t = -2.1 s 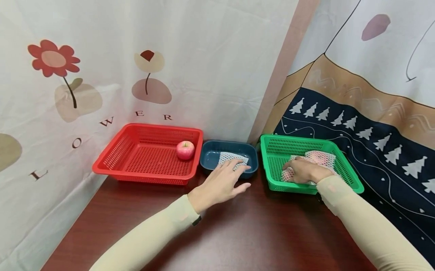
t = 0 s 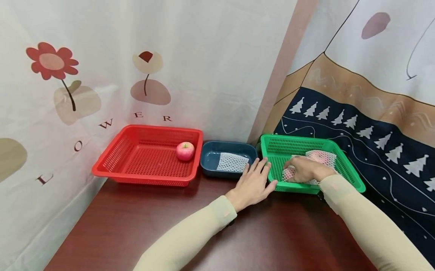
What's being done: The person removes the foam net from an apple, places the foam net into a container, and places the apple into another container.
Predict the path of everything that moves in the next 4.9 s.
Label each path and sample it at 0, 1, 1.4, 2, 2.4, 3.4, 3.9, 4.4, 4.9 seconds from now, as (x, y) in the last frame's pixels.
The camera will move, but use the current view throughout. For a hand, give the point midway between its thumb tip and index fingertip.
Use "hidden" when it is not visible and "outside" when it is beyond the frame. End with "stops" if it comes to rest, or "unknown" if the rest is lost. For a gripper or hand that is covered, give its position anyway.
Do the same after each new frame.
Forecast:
red apple: (290, 175) (285, 169) (284, 165) (283, 162) (283, 161) (275, 162) (267, 165) (258, 173) (248, 183)
white foam net: (290, 175) (284, 169) (283, 165) (283, 162) (283, 161) (275, 162) (267, 165) (258, 173) (248, 183)
right hand: (280, 176) (274, 170) (272, 167) (272, 164) (272, 161) (264, 163) (257, 163) (248, 171) (238, 181)

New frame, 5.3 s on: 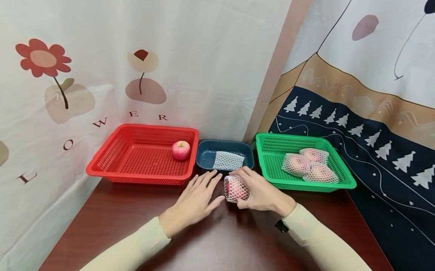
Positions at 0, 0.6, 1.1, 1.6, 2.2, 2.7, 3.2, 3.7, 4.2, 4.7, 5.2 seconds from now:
red apple: (237, 189) (228, 198) (224, 197) (224, 198) (227, 194) (229, 193) (227, 194) (224, 197) (220, 199) (217, 198) (213, 196)
white foam net: (237, 189) (228, 198) (225, 197) (224, 198) (227, 194) stops
left hand: (217, 186) (210, 194) (209, 194) (205, 196) (204, 199) (208, 195) (213, 194) (217, 198) (220, 200) (218, 197) (213, 196)
right hand: (228, 188) (220, 197) (219, 197) (217, 199) (219, 195) (220, 193) (218, 195) (218, 196) (216, 192) (216, 191) (221, 189)

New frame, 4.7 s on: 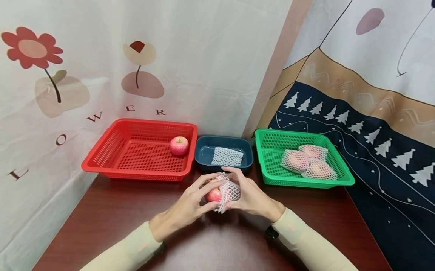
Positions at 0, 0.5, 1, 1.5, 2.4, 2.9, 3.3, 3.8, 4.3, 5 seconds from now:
red apple: (216, 195) (212, 193) (212, 192) (214, 192) (212, 189) (210, 188) (208, 186) (206, 186) stops
white foam net: (229, 193) (226, 192) (227, 191) (229, 191) (232, 189) (232, 191) (234, 187) (236, 162) (226, 149) (213, 143)
left hand: (217, 194) (212, 193) (213, 191) (214, 192) (212, 190) (209, 190) (207, 186) stops
right hand: (216, 188) (221, 186) (222, 180) (225, 181) (223, 182) (227, 184) (231, 179) (234, 157) (225, 143) (211, 143)

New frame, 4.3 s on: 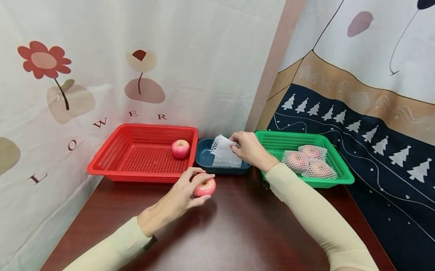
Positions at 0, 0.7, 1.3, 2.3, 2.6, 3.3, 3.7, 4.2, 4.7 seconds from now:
red apple: (204, 187) (203, 187) (201, 183) (196, 174) (193, 170) (186, 158) (180, 150) (168, 144) (157, 138)
white foam net: (225, 149) (212, 145) (209, 156) (212, 156) stops
left hand: (206, 188) (205, 188) (203, 184) (197, 174) (194, 170) (186, 158) (179, 151) (168, 144) (157, 138)
right hand: (224, 144) (211, 144) (206, 162) (212, 158) (215, 153) (217, 154) (220, 156) (227, 158) (237, 156)

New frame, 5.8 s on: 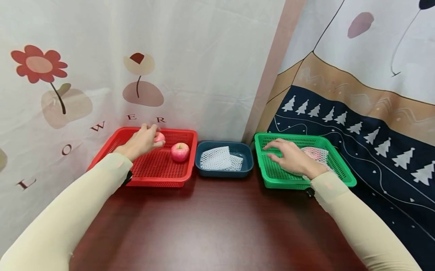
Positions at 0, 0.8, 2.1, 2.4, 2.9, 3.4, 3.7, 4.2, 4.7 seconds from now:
red apple: (156, 140) (160, 147) (156, 154) stops
left hand: (155, 137) (160, 143) (161, 145) (166, 141) (180, 144) (205, 152) (219, 159) (236, 169) (251, 171)
right hand: (261, 153) (276, 154) (282, 151) (285, 151) (289, 156) (289, 160) (288, 161) (286, 163) (284, 163)

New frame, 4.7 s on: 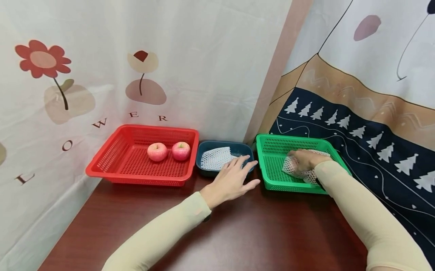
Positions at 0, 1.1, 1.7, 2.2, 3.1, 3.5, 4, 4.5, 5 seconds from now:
apple in white foam net: (294, 165) (295, 166) (292, 166) (288, 162) (283, 157) (280, 157) (277, 156) (271, 160) (264, 167)
left hand: (252, 172) (262, 168) unknown
right hand: (286, 165) (286, 167) (284, 166) (280, 162) (276, 157) (272, 156) (270, 155) (263, 159) (257, 165)

